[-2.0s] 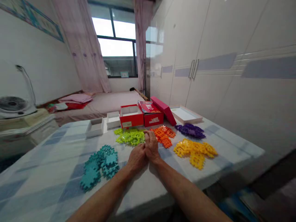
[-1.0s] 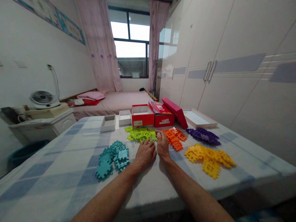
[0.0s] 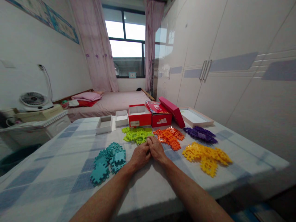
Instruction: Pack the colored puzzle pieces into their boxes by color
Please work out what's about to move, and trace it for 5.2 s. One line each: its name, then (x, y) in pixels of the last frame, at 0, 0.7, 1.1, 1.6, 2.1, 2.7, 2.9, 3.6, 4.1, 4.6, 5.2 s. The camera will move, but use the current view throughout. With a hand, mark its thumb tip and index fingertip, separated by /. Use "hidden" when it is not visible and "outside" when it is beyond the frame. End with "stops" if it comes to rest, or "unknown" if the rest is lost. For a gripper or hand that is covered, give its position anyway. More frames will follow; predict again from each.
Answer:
bunch of purple puzzle pieces: (203, 134) (203, 134) (203, 134) (203, 134) (203, 134) (203, 134) (203, 134) (203, 134) (203, 134) (197, 130) (208, 118)
right hand: (149, 138)/(145, 139) (164, 151)/(165, 143) (164, 142)/(165, 137) (157, 136)/(157, 132) (155, 138)/(155, 140) (157, 138)/(157, 138) (157, 138)/(157, 138) (192, 126)/(192, 123) (194, 137)/(195, 127) (199, 135)/(196, 126) (210, 118)/(210, 117)

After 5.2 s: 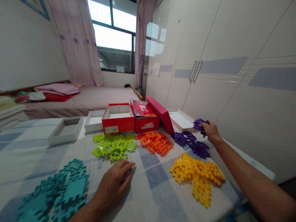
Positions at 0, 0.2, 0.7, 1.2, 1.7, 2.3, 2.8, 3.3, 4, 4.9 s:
bunch of purple puzzle pieces: (200, 125) (193, 116) (183, 122) stops
bunch of purple puzzle pieces: (180, 139) (180, 139) (180, 139) (178, 137) (188, 118) (185, 121) stops
right hand: (200, 123)/(200, 123) (193, 113)/(194, 114) (178, 140)/(175, 130) (178, 142)/(177, 136) (187, 120)/(189, 120) (182, 130)/(183, 132) (186, 127)/(187, 129) (188, 130)/(189, 133) (187, 129)/(184, 131) (192, 137)/(193, 140)

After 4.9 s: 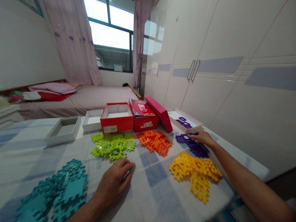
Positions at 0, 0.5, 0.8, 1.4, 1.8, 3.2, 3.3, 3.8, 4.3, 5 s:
bunch of purple puzzle pieces: (183, 139) (183, 139) (182, 138) (186, 118) (183, 122) (183, 122) (183, 122) (183, 122) (183, 122) hidden
purple puzzle piece: hidden hidden hidden hidden hidden (192, 145) (192, 145) (193, 146) (195, 131) (178, 118)
right hand: (190, 136)/(192, 138) (181, 129)/(187, 133) (178, 140)/(182, 136) (185, 119)/(185, 118) (189, 146)/(192, 137) unknown

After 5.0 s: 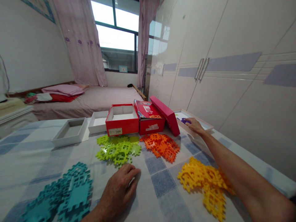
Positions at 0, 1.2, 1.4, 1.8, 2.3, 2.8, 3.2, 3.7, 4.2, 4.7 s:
magenta box lid: (166, 115) (198, 118) (196, 117) (193, 118) (191, 119) (191, 119) (205, 127) stops
red shoebox with hinged lid: (149, 118) (149, 118) (149, 118) (149, 118) (149, 118) (149, 118) (149, 118) (147, 117) (146, 116) (161, 117)
right hand: (186, 123)/(182, 121) (208, 121)/(208, 118) (207, 122)/(206, 119) (206, 122)/(205, 120) (202, 124)/(209, 127) (202, 123)/(211, 123) (162, 120)/(161, 112) (150, 120)/(151, 116) (148, 116)/(148, 115) (178, 107)/(177, 107)

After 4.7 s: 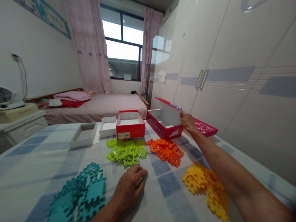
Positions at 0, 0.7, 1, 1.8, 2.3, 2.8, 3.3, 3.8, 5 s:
red shoebox with hinged lid: (165, 123) (174, 125) stops
bunch of orange puzzle pieces: (166, 151) (166, 151) (166, 151) (166, 151) (162, 150) (163, 147) (167, 141) (177, 115) (168, 125)
right hand: (181, 113)/(180, 114) (196, 112)/(195, 112) (201, 119)/(204, 116) (163, 153)/(169, 141) (162, 155)/(166, 143) (162, 153)/(165, 142) (168, 146)/(167, 138) (173, 113)/(176, 111) (187, 152)/(189, 149)

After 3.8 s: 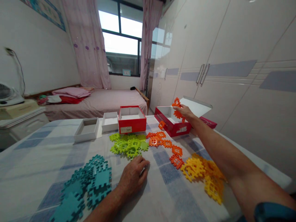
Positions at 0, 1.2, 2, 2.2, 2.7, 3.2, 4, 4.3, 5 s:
bunch of orange puzzle pieces: (178, 110) (169, 120) (169, 120) (169, 120) (169, 120) (169, 120) hidden hidden hidden
small bunch of orange puzzle pieces: (176, 159) (176, 159) (176, 158) (176, 157) (176, 159) (173, 150) (163, 144) stops
orange puzzle piece: (162, 125) (162, 125) (162, 125) (162, 125) (162, 125) (162, 125) (160, 119) (156, 120) (169, 119)
right hand: (174, 107)/(176, 106) (187, 145)/(189, 142) (177, 151)/(178, 150) (176, 152)/(177, 147) (175, 154)/(178, 154) (171, 146)/(170, 141) (160, 126)/(157, 125) (158, 123)/(157, 122) (154, 140)/(151, 133)

